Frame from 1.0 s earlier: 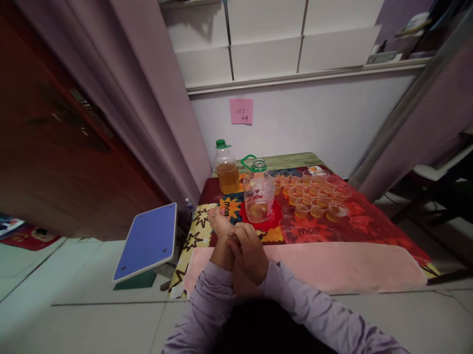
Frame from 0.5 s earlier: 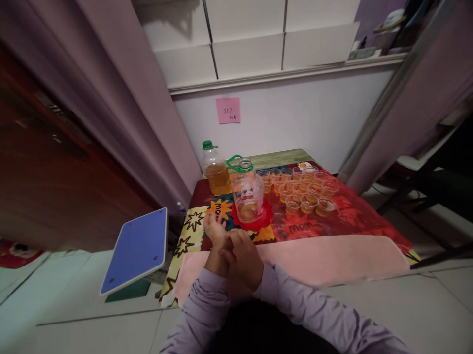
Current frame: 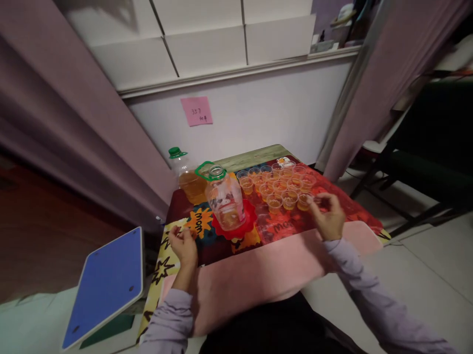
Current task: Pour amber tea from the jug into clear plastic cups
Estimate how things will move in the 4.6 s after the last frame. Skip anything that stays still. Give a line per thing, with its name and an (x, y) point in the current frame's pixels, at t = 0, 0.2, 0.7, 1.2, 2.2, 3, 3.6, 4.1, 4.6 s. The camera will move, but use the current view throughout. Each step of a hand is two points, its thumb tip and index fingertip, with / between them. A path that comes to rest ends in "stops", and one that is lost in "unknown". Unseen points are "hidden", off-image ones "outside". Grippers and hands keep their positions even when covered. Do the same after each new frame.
clear plastic cup: (305, 202) (305, 202) (309, 201) (287, 181) (227, 156) (230, 156) (226, 157) (221, 158) (246, 187)
left hand: (187, 227)/(179, 226) (198, 231)/(190, 230) (200, 231)/(193, 228) (203, 233)/(200, 228) (206, 234)/(203, 230) (206, 235)/(203, 230) (206, 234)/(203, 230) (206, 235)/(203, 230) (210, 245)/(203, 235)
right hand: (307, 200)/(314, 198) (306, 205)/(318, 193) (301, 204)/(310, 197) (281, 185)/(287, 172) (224, 169)/(224, 151) (231, 167)/(221, 149) (230, 164)/(215, 148) (227, 164)/(207, 149) (238, 194)/(247, 174)

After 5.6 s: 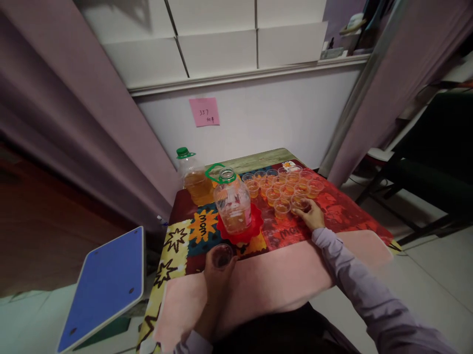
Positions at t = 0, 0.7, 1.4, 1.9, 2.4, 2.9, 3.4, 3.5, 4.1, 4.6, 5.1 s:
clear plastic cup: (222, 258) (224, 258) (226, 258) (241, 257) (219, 255) stops
clear plastic cup: (299, 204) (295, 197) (290, 194) (246, 247) (219, 250) stops
clear plastic cup: (282, 208) (282, 208) (282, 208) (282, 208) (282, 208) (283, 210) (267, 177) (258, 169) (241, 161) stops
left hand: (234, 256)/(222, 249) (235, 257)/(221, 247) (236, 257)/(224, 248) (251, 256)/(245, 253) (232, 252)/(219, 245) (228, 253)/(217, 248) stops
right hand: (293, 209)/(300, 202) (299, 205)/(292, 189) (291, 202)/(287, 190) (241, 260)/(246, 229) (276, 219)/(293, 202) (274, 213)/(284, 205) (256, 187)/(264, 171) (248, 178)/(255, 163) (236, 175)/(238, 156) (238, 173)/(236, 152) (240, 171)/(233, 149)

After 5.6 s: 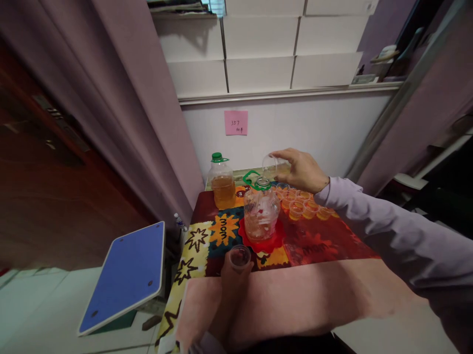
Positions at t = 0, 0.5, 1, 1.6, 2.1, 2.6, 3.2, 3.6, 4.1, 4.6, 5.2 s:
clear plastic cup: (239, 260) (240, 259) (240, 261) (262, 264) (251, 271) (240, 268) (246, 270) (248, 272) (248, 273) (260, 261) (253, 267)
clear plastic cup: (276, 167) (271, 167) (276, 166) (271, 253) (253, 267) (241, 264) (247, 266) (249, 269) (249, 269) (261, 258) hidden
clear plastic cup: (344, 207) (344, 207) (344, 207) (344, 207) (344, 207) (341, 207) (337, 199) (336, 198) (335, 197) (306, 225) (254, 262)
left hand: (250, 261)/(240, 253) (250, 262)/(240, 254) (250, 263)/(238, 252) (273, 266)/(264, 255) (264, 271)/(251, 257) (253, 270)/(239, 257) (259, 271)/(244, 257) (259, 272)/(244, 258) (259, 273)/(243, 257) (269, 267)/(258, 254) (262, 268)/(249, 255)
right hand: (278, 175)/(268, 156) (277, 174)/(262, 157) (278, 175)/(272, 151) (269, 265)/(271, 234) (302, 234)/(306, 216) (330, 205)/(341, 201) (341, 207)/(341, 195) (342, 206)/(338, 193) (342, 203)/(332, 191) (307, 227)/(311, 207) (310, 236)/(309, 214)

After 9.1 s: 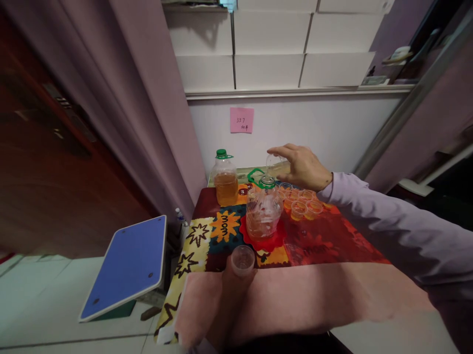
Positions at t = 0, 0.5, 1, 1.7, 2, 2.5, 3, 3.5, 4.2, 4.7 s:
clear plastic cup: (242, 264) (243, 264) (251, 263) (237, 264) (237, 263) (239, 264) (241, 265) (244, 267) (262, 264) (235, 257)
clear plastic cup: (278, 166) (272, 167) (292, 207) (239, 259) (240, 258) (241, 259) (243, 260) (245, 261) hidden hidden
clear plastic cup: (313, 210) (313, 210) (313, 210) (313, 210) (314, 209) (313, 201) (312, 197) (308, 202) (266, 257) (234, 251)
right hand: (279, 174)/(266, 153) (281, 173)/(257, 158) (280, 215)/(290, 183) (313, 214)/(325, 204) (306, 211)/(315, 205) (311, 208)/(311, 194) (312, 204)/(305, 192) (306, 206)/(308, 191) (277, 277)/(274, 238) (292, 210)/(302, 205)

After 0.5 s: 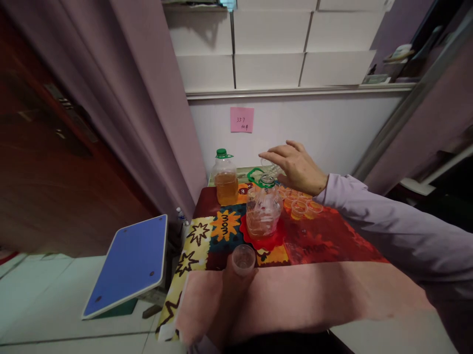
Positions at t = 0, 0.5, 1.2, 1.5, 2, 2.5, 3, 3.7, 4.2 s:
clear plastic cup: (243, 263) (251, 261) (237, 263) (237, 262) (239, 263) (241, 264) (244, 265) (261, 263) (235, 256)
clear plastic cup: (272, 166) (292, 206) (237, 258) (238, 257) (240, 258) (242, 259) (244, 260) hidden hidden
clear plastic cup: (313, 209) (313, 209) (313, 209) (315, 208) (313, 201) (312, 196) (308, 201) (265, 256) (234, 250)
right hand: (280, 173)/(257, 157) (280, 214)/(290, 182) (313, 214)/(325, 204) (306, 210)/(315, 204) (311, 207)/(311, 193) (312, 203)/(305, 191) (306, 205)/(308, 190) (276, 275)/(274, 237) (292, 210)/(303, 205)

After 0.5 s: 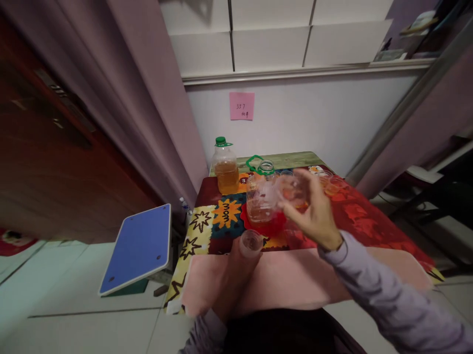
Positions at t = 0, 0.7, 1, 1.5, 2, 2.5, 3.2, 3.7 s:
clear plastic cup: (251, 246) (237, 247) (237, 246) (239, 247) (241, 248) (243, 249) (261, 247) (235, 241)
clear plastic cup: (290, 192) (237, 243) (238, 242) (240, 243) (242, 244) (244, 245) hidden hidden
clear plastic cup: (314, 197) (314, 197) (315, 196) (313, 188) (313, 184) (308, 188) (264, 241) (234, 235)
left hand: (259, 250)/(248, 237) (251, 248)/(237, 234) (253, 248)/(238, 236) unknown
right hand: (278, 199)/(289, 167) (312, 201)/(326, 191) (306, 198)/(316, 192) (311, 195)/(312, 181) (313, 191)/(305, 179) (306, 192)/(308, 178) (274, 258)/(272, 223) (292, 197)/(303, 193)

